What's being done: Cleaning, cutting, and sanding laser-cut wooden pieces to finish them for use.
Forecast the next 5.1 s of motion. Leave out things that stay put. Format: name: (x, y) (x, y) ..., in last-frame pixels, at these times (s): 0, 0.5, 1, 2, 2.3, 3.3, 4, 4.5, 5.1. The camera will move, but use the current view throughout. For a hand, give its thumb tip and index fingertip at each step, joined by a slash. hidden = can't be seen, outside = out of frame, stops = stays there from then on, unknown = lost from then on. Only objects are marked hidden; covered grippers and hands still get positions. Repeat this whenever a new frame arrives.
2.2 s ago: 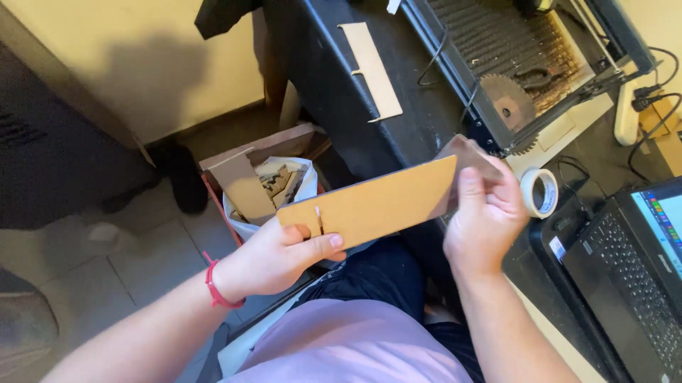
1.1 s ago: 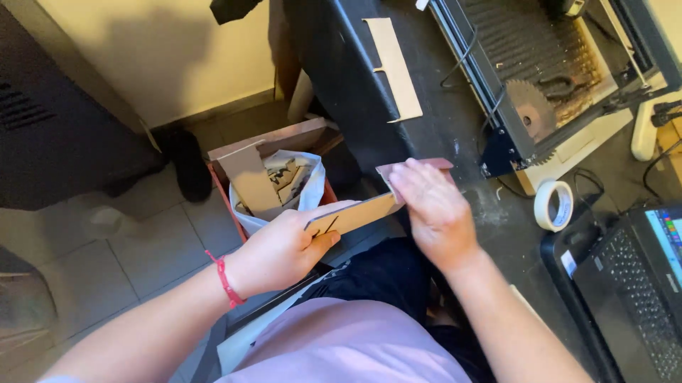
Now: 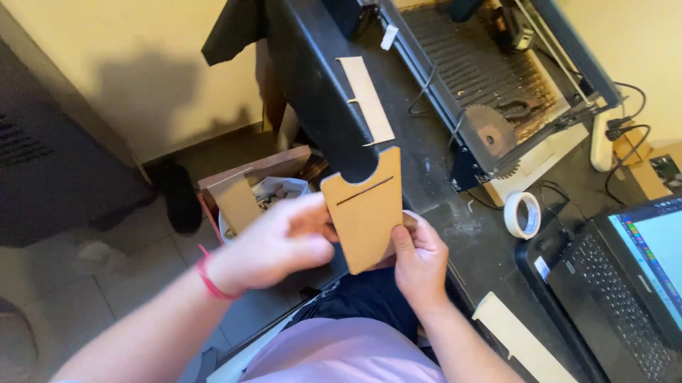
engraved wooden phone stand panel: (367, 215) (363, 228) (363, 229) (383, 212) (380, 216) (403, 221) (407, 217) (410, 216) (422, 222)
folded reddish sandpaper: (409, 223) (444, 200) (461, 170) (413, 187) (431, 168) (481, 210) (456, 205) (435, 242) (454, 242)
left hand: (338, 238)/(351, 230) (361, 242)/(369, 231) (355, 244)/(365, 231) (357, 228)/(376, 207) (365, 234)/(371, 226) (394, 239)/(399, 227) (402, 235)/(409, 217) (398, 235)/(411, 214) (396, 247)/(413, 221)
right hand: (388, 230)/(386, 214) (440, 213)/(444, 188) (413, 204)/(400, 194) (422, 224)/(422, 191) (446, 193)/(434, 177) (440, 214)/(437, 207) (434, 209)/(427, 203) (427, 217)/(422, 215) (436, 232)/(439, 225)

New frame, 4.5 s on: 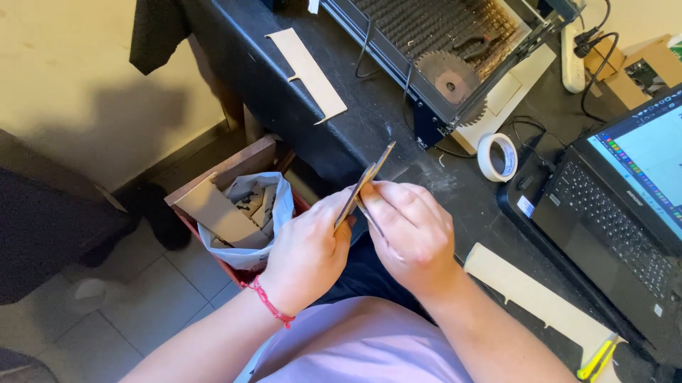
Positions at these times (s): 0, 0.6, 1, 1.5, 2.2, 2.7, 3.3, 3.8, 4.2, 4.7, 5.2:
engraved wooden phone stand panel: (360, 191) (374, 195) (368, 199) (367, 197) (363, 198) (368, 198) (320, 222) (393, 246) (456, 266) (462, 311) (523, 309)
folded reddish sandpaper: (373, 218) (389, 216) (399, 202) (374, 234) (392, 201) (368, 228) (446, 187) stops
left hand: (352, 214)/(360, 189) (351, 227)/(364, 196) (347, 228)/(366, 194) (336, 226)/(359, 196) (348, 228)/(359, 194) (355, 220)/(362, 202) (330, 238)/(340, 190) outside outside (481, 287)/(501, 194) (528, 357)/(533, 318)
right hand: (367, 191)/(361, 191) (377, 206)/(377, 198) (388, 192)/(390, 188) (366, 216)/(360, 216) (399, 191)/(389, 186) (379, 219)/(364, 210) (432, 249)/(423, 193) (430, 319)/(424, 309) (535, 262)/(459, 211) (496, 342)/(450, 251) (558, 328)/(544, 297)

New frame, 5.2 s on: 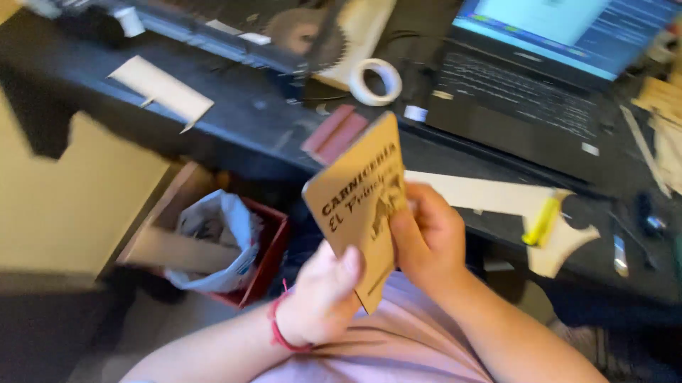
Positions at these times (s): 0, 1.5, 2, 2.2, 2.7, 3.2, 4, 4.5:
engraved wooden phone stand panel: (362, 207) outside outside outside (575, 165) (451, 212) (463, 239) (415, 191)
right hand: (399, 209)/(395, 188) outside outside outside (634, 246)/(599, 262) (507, 268)/(491, 279) (485, 303)/(469, 316) (508, 287)/(493, 315)

